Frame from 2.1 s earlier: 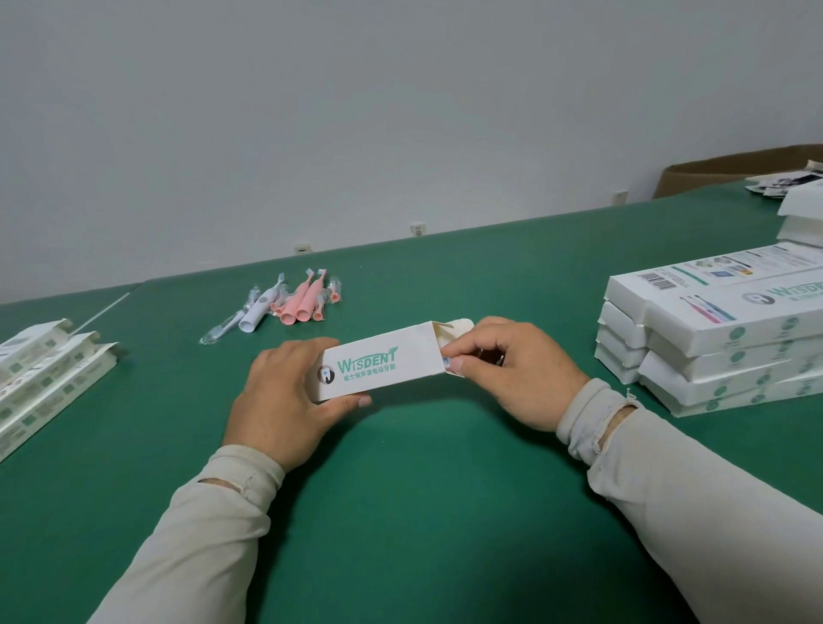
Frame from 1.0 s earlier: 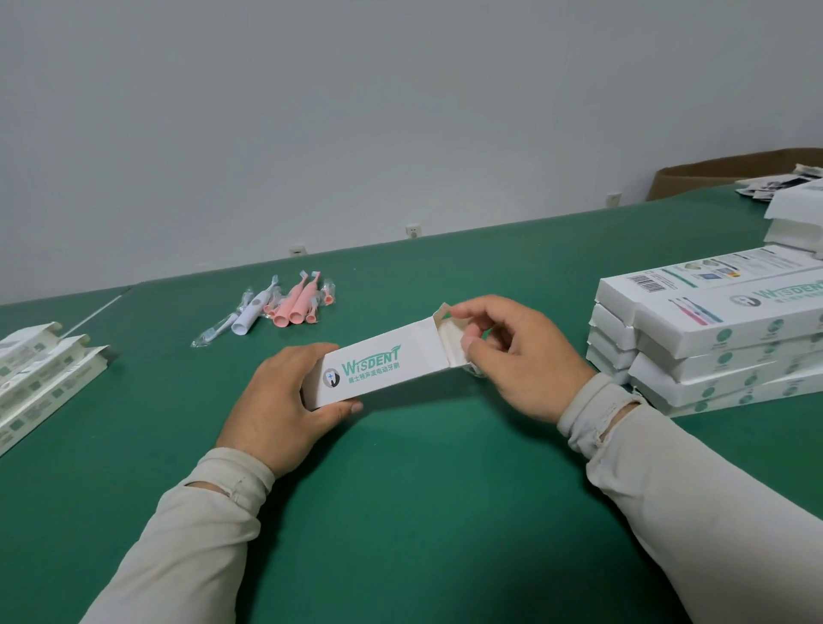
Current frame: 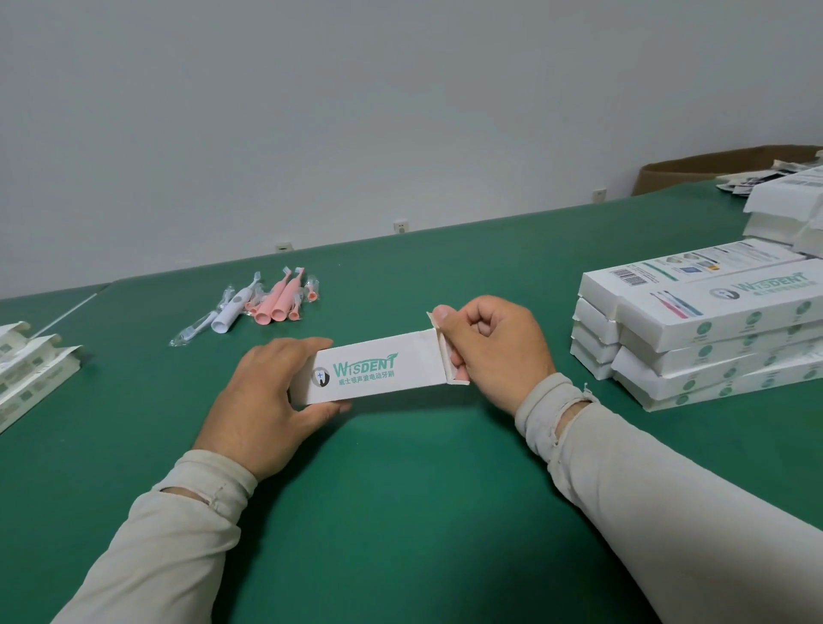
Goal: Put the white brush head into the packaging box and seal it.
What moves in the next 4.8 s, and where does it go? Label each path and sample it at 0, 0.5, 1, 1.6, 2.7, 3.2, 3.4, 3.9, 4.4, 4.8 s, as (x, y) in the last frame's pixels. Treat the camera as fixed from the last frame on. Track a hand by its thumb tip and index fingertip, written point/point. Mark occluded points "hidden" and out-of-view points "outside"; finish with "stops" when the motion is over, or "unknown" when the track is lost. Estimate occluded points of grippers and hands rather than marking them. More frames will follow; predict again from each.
white Wisdent toothbrush box: (364, 367) (326, 338) (335, 342) (353, 351) (340, 347) (357, 357) (364, 359) (359, 356) (352, 351) (350, 347)
white brush head in clear wrapper: hidden (441, 347) (459, 317) (435, 317) hidden hidden hidden hidden hidden hidden
white brush head in clear wrapper: hidden hidden hidden (462, 350) (474, 358) (443, 337) (448, 324) hidden hidden hidden
left hand: (341, 402)/(329, 345) (312, 377)/(292, 341) (319, 380)/(299, 340) (339, 390)/(320, 344) (327, 388)/(306, 347) (332, 391)/(315, 343) (343, 395)/(324, 344) stops
right hand: (439, 308)/(454, 339) (437, 337)/(451, 340) (455, 307)/(460, 278) (444, 301)/(443, 314) (488, 357)/(497, 366) (448, 319)/(448, 323) (443, 321)/(436, 314) (454, 327)/(442, 319) (441, 334)/(420, 321) (432, 321)/(432, 305)

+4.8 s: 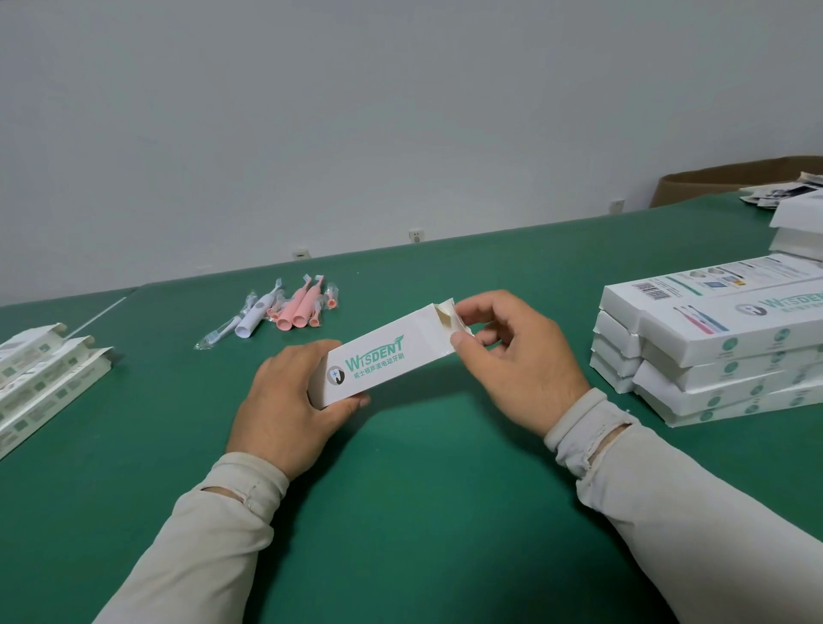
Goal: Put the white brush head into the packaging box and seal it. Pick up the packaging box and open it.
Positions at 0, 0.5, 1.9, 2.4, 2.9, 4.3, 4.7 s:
white Wisdent toothbrush box: (374, 355) (379, 355) (385, 330) (641, 267) (665, 277) stops
white Wisdent toothbrush box: (26, 349) (26, 349) (26, 349) (26, 349) (26, 349) outside (260, 336)
left hand: (361, 396)/(342, 349) (359, 396)/(342, 346) (361, 395)/(350, 339) (626, 295)/(605, 261) (625, 267)/(583, 246) outside (197, 399)/(163, 360)
right hand: (453, 331)/(455, 315) (457, 331)/(457, 329) (488, 313)/(492, 296) (481, 359)/(494, 377) (477, 366)/(480, 381) (368, 411)/(367, 420) (396, 343)/(404, 326)

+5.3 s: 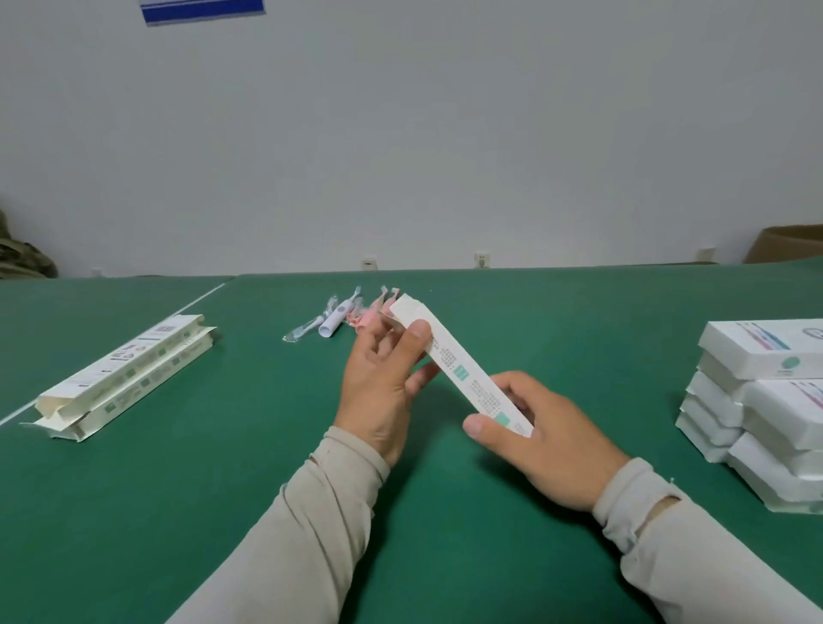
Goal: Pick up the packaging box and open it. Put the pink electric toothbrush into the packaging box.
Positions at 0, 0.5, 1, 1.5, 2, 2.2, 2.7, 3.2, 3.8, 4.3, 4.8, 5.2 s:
white Wisdent toothbrush box: (465, 373) (455, 388) (461, 394) (473, 395) (470, 393) (467, 394) (488, 404) (438, 379) (469, 384) (448, 378) (414, 379) (286, 309)
left hand: (425, 326)/(412, 308) (395, 351)/(408, 322) (391, 343)/(424, 311) (386, 349)/(417, 312) (378, 354)/(388, 302) (379, 349)/(403, 313) (445, 388)/(422, 321) (420, 417)/(401, 361) (420, 391)/(415, 409) (416, 415)/(411, 362) (403, 423)/(401, 374) (302, 352)/(276, 334)
right hand: (467, 424)/(476, 395) (454, 444)/(477, 394) (460, 444)/(478, 392) (462, 436)/(496, 377) (465, 435)/(502, 375) (464, 435)/(501, 376) (471, 439)/(504, 380) (520, 362)/(541, 318) (505, 378)/(515, 357) (531, 355)/(522, 374) (506, 369)/(481, 324) (393, 309)/(388, 288)

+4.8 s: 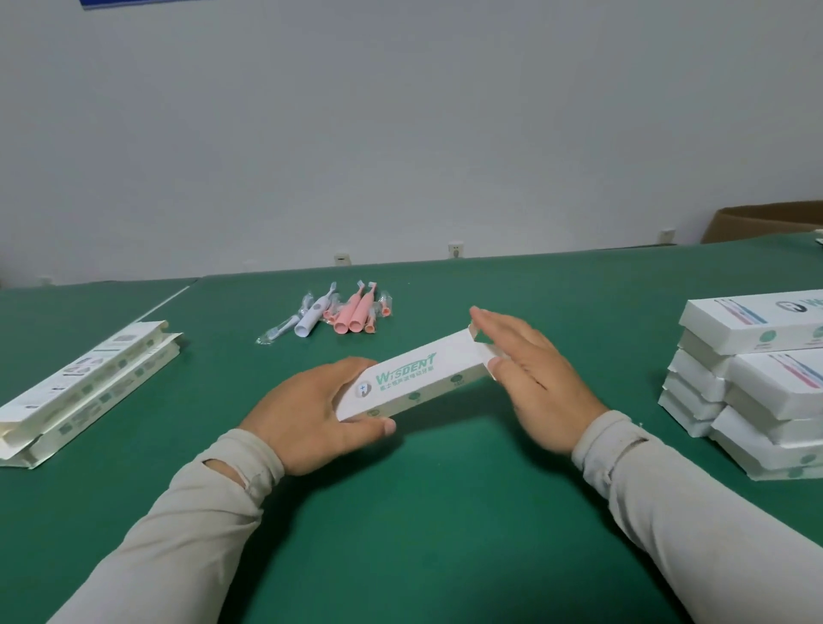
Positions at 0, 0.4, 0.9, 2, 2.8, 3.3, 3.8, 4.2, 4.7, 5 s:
white Wisdent toothbrush box: (404, 377) (271, 317) (262, 319) (380, 346) (398, 365) (400, 362) (405, 368) (405, 369) (410, 372) (416, 375)
pink electric toothbrush: (363, 310) (363, 310) hidden (545, 317) (545, 330) (512, 341) (502, 355) (495, 360) (494, 364) (498, 377)
left hand: (392, 423)/(385, 371) (278, 355)/(249, 337) (273, 353)/(237, 336) (370, 386)/(348, 347) (382, 403)/(372, 354) (383, 399)/(372, 350) (384, 405)/(369, 352) (387, 405)/(368, 361) (394, 408)/(376, 366) (399, 412)/(385, 369)
right hand: (494, 360)/(466, 315) (372, 304)/(365, 283) (363, 307)/(367, 292) (537, 328)/(550, 348) (542, 337)/(549, 316) (534, 321)/(533, 329) (552, 328)/(550, 329) (517, 363)/(507, 352) (513, 366)/(501, 355) (499, 374)/(490, 377)

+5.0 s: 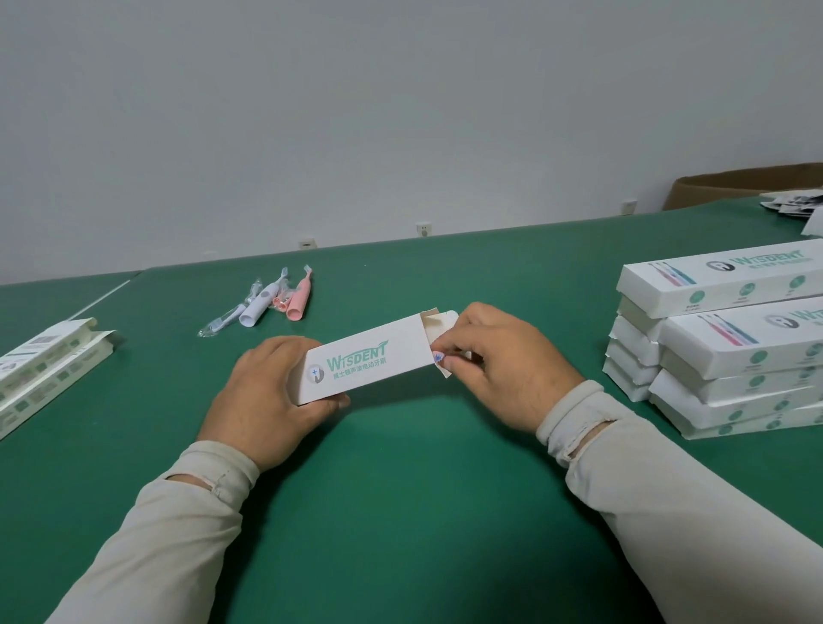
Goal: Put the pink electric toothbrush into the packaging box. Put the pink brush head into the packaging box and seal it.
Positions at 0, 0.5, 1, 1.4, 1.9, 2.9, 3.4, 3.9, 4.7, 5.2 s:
white Wisdent toothbrush box: (359, 359) (362, 364) (337, 343) (342, 347) (350, 351) (376, 360) (357, 355) (356, 352) (368, 361) (374, 366)
pink brush head in clear wrapper: (506, 375) (506, 375) (506, 375) (495, 377) (483, 354) hidden hidden hidden hidden hidden
pink brush head in clear wrapper: (481, 356) (481, 356) (481, 356) (481, 356) (481, 356) (481, 356) (481, 356) (473, 366) (476, 380) (463, 339)
left hand: (342, 399)/(325, 355) (345, 403)/(332, 358) (328, 384)/(302, 339) (330, 383)/(307, 342) (334, 387)/(315, 342) (352, 394)/(337, 344) (340, 390)/(318, 345) (340, 390)/(318, 347) (342, 391)/(330, 343) (346, 395)/(335, 343)
right hand: (439, 353)/(431, 357) (441, 357)/(437, 368) (513, 322)/(501, 317) (500, 371)/(514, 381) (482, 335)/(467, 312) (448, 327)/(457, 335) (530, 310)/(525, 310) (471, 360)/(473, 348) (464, 354)/(447, 347) (477, 322)/(465, 319)

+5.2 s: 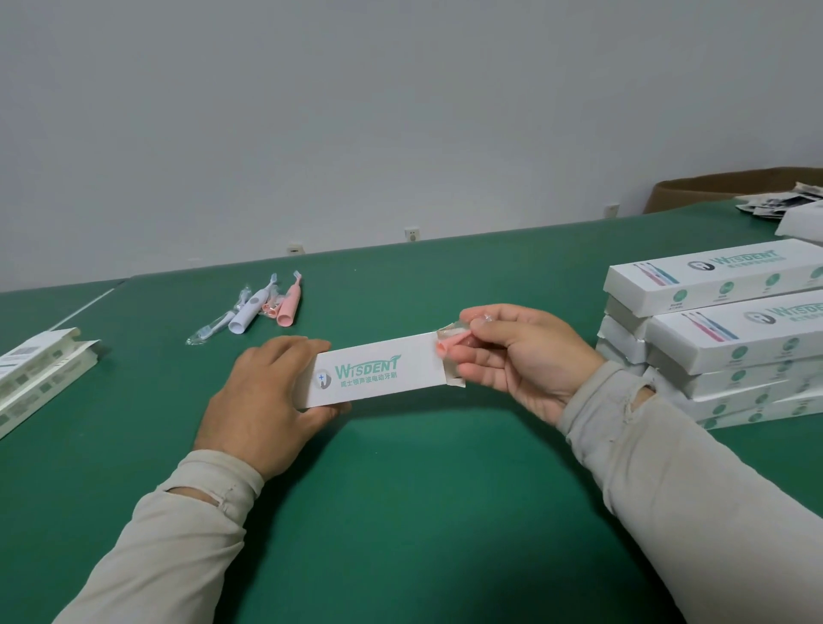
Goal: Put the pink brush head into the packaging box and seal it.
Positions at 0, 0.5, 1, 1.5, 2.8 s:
white Wisdent toothbrush box: (368, 369) (370, 366) (367, 364) (367, 363) (400, 342)
left hand: (340, 399)/(328, 347) (349, 402)/(333, 349) (348, 400)/(330, 352) (352, 402)/(334, 352) (361, 393)/(352, 352)
right hand: (470, 324)/(457, 321) (445, 326)/(463, 332) (454, 366)/(437, 317) (442, 341)/(427, 321) (488, 313)/(482, 303)

